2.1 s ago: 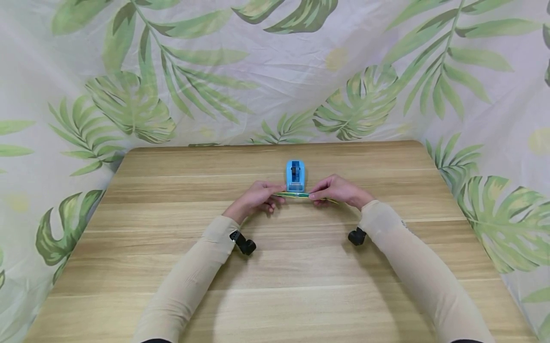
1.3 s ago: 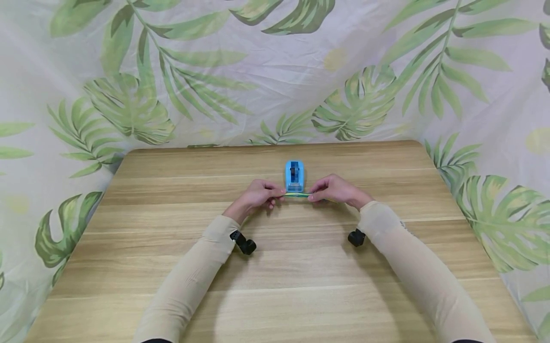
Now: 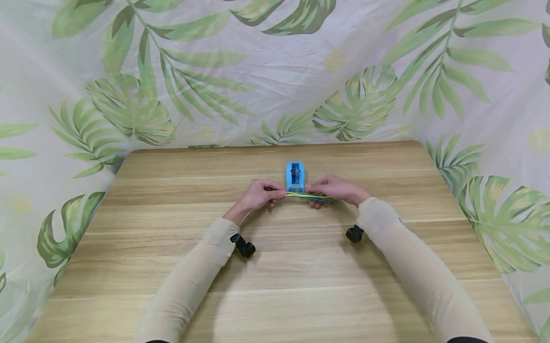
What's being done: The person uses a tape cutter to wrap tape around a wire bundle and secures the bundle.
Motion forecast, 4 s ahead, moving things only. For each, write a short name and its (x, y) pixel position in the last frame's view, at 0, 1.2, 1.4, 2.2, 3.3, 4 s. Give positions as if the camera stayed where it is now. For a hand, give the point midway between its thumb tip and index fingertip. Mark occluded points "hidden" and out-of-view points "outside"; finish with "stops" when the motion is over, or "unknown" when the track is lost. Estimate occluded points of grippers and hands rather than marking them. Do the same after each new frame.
left hand: (276, 193) (276, 193) (276, 193) (276, 194) (281, 180) (281, 181)

